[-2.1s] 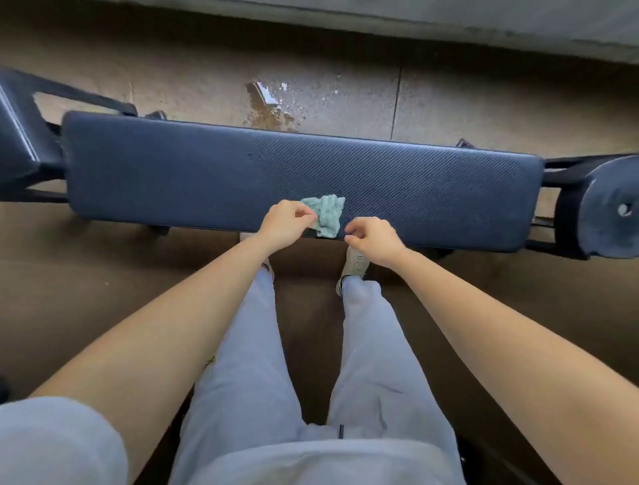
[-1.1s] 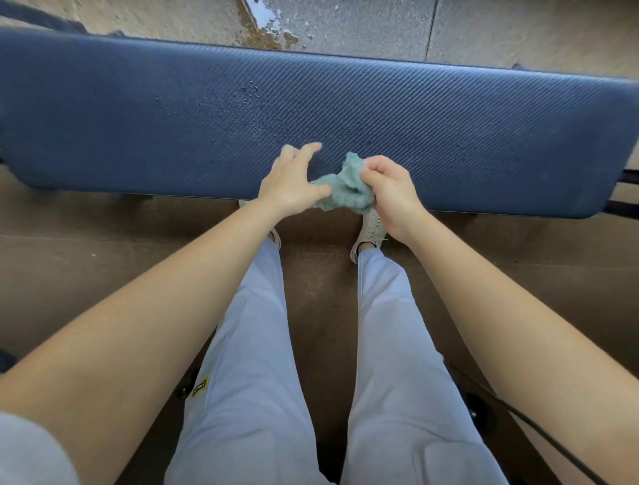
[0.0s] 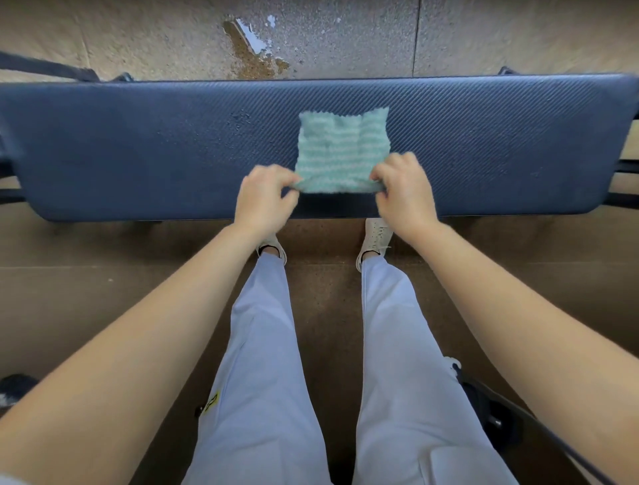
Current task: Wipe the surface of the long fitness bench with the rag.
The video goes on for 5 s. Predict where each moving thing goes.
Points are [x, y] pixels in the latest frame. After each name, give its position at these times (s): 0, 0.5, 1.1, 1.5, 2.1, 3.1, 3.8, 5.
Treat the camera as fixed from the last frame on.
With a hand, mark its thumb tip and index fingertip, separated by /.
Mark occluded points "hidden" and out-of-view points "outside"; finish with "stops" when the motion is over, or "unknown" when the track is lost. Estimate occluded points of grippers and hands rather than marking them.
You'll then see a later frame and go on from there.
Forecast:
green striped rag: [342, 152] [340, 176] [338, 114] [319, 153] [261, 137] [214, 180] [170, 150] [109, 156]
left hand: [292, 192]/[298, 196] [323, 202]/[326, 173] [329, 134]/[324, 94] [308, 181]/[296, 147] [255, 157]/[233, 127] [218, 204]/[190, 181] [172, 186]/[148, 157] [116, 188]/[83, 163]
right hand: [391, 191]/[380, 182] [347, 201]/[347, 170] [337, 129]/[348, 89] [314, 181]/[314, 144] [261, 161]/[252, 125] [224, 207]/[209, 176] [179, 190]/[165, 150] [124, 198]/[103, 157]

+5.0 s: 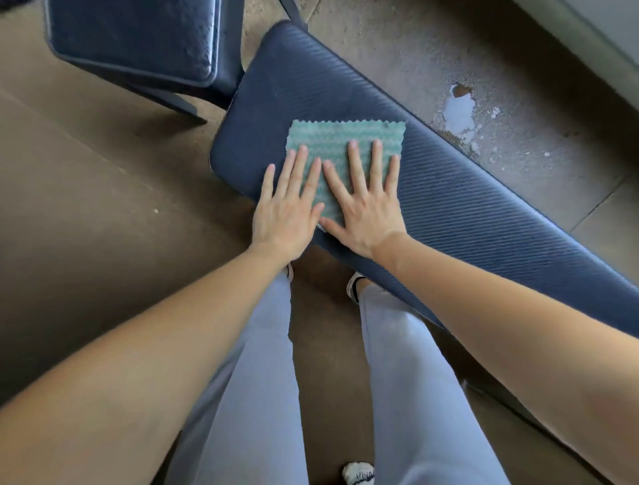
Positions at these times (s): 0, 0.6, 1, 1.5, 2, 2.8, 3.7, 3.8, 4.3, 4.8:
green striped rag: [341, 168] [307, 79] [272, 81] [250, 152] [379, 126] [471, 273] [507, 270] [503, 269] [547, 298] [527, 321]
left hand: [320, 200]/[310, 156] [299, 95]/[292, 46] [257, 122]/[252, 81] [226, 191]/[210, 153] [355, 146]/[367, 102] [450, 293]/[483, 269] [481, 273]/[471, 257] [484, 269]/[471, 254] [553, 256]/[560, 253] [475, 318]/[477, 308]
right hand: [320, 215]/[331, 162] [305, 109]/[322, 56] [265, 116]/[272, 58] [242, 205]/[228, 157] [350, 164]/[381, 129] [444, 297]/[478, 286] [482, 303]/[501, 293] [509, 298]/[537, 295] [589, 321]/[596, 321] [500, 379]/[500, 373]

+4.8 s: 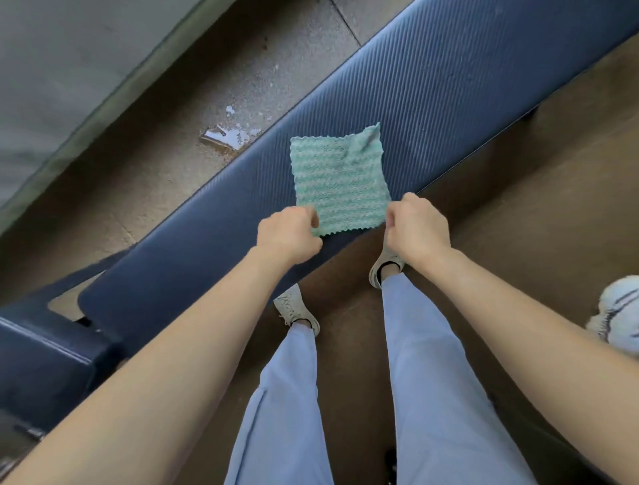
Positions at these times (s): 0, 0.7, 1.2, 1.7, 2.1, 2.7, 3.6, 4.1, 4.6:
green striped rag: [339, 182] [373, 84] [424, 139] [439, 25] [481, 97] outside outside outside outside
left hand: [314, 234]/[315, 224] [358, 107]/[344, 68] [421, 175]/[414, 135] [428, 44]/[411, 0] [475, 138]/[473, 94] outside outside [613, 45]/outside outside
right hand: [396, 220]/[394, 216] [370, 115]/[378, 77] [428, 178]/[442, 142] [442, 49]/[452, 2] [481, 143]/[505, 102] outside outside [617, 49]/outside outside

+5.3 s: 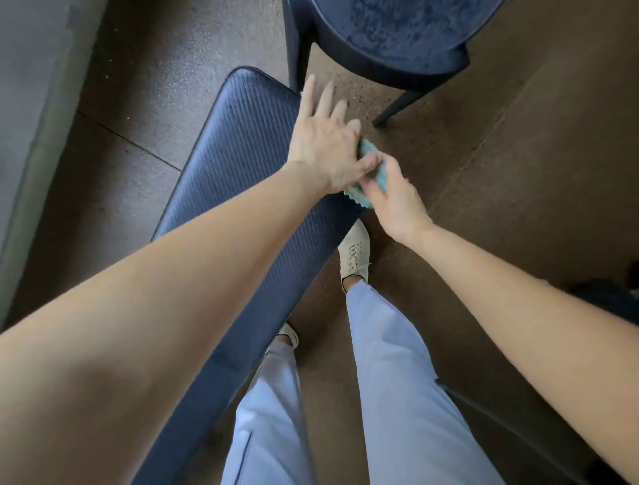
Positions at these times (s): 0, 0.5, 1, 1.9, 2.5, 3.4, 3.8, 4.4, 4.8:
green striped rag: [366, 172] [360, 172] [336, 222] [237, 369] [225, 390] outside outside outside outside
left hand: [376, 158]/[341, 138] [357, 219]/[331, 153] [312, 275]/[303, 280] [212, 414]/[221, 424] [209, 409]/[224, 391] outside outside outside outside
right hand: [362, 175]/[371, 157] [377, 218]/[388, 208] [321, 197]/[322, 206] [238, 373]/[250, 358] [224, 387]/[234, 375] outside outside outside outside

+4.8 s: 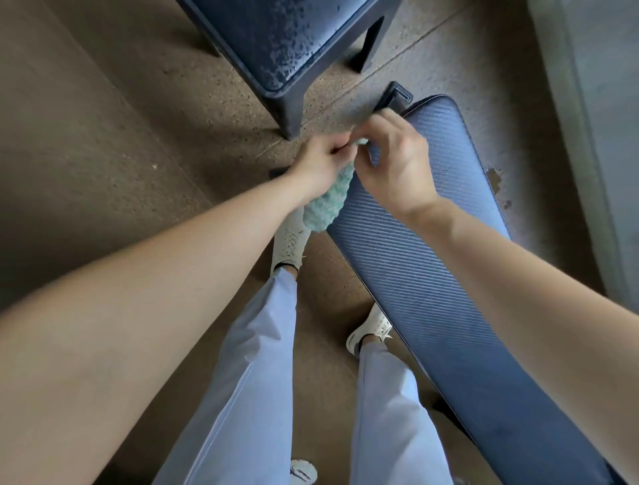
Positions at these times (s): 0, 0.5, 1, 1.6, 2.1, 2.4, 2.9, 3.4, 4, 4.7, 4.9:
green striped rag: [332, 192] [324, 189] [398, 134] [478, 192] [523, 291] [526, 293] [535, 320] [572, 408] [598, 468] outside outside
left hand: [355, 150]/[366, 156] [309, 181]/[307, 155] [397, 137]/[392, 108] [498, 204]/[490, 194] [530, 298]/[541, 290] [524, 283]/[508, 276] [534, 324]/[523, 308] [578, 407]/[582, 389] [602, 465]/[607, 452] outside outside
right hand: [370, 151]/[360, 143] [319, 188]/[340, 152] [417, 102]/[410, 95] [519, 214]/[518, 228] [556, 316]/[550, 332] [551, 313]/[553, 296] [542, 326]/[532, 323] [589, 421]/[570, 414] [614, 482]/[610, 467] outside outside

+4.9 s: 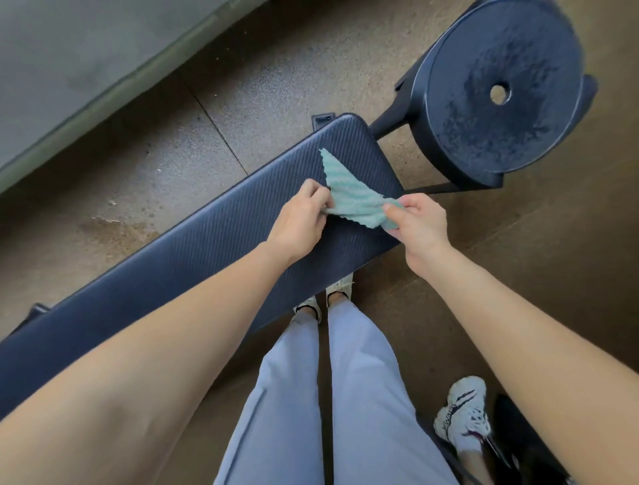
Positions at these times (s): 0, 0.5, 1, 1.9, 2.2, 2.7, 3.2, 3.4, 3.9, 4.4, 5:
green striped rag: [354, 195] [348, 176] [335, 160] [368, 198] [345, 222] [210, 284] [131, 298] [130, 337] [235, 311] [99, 396] [69, 332]
left hand: [320, 214]/[327, 205] [304, 168]/[310, 151] [259, 219]/[223, 195] [244, 279]/[210, 238] [226, 285]/[207, 249] [148, 356]/[97, 335] [144, 357]/[79, 340] [148, 373]/[82, 346] [122, 387]/[82, 361] [76, 427]/[23, 425] [76, 424]/[24, 422]
right hand: [384, 207]/[390, 201] [403, 129]/[408, 119] [291, 172]/[315, 120] [359, 224]/[370, 188] [317, 236]/[332, 205] [205, 314]/[197, 281] [123, 333]/[107, 303] [138, 367]/[116, 345] [211, 321]/[232, 295] [114, 422]/[84, 409] [47, 348]/[43, 317]

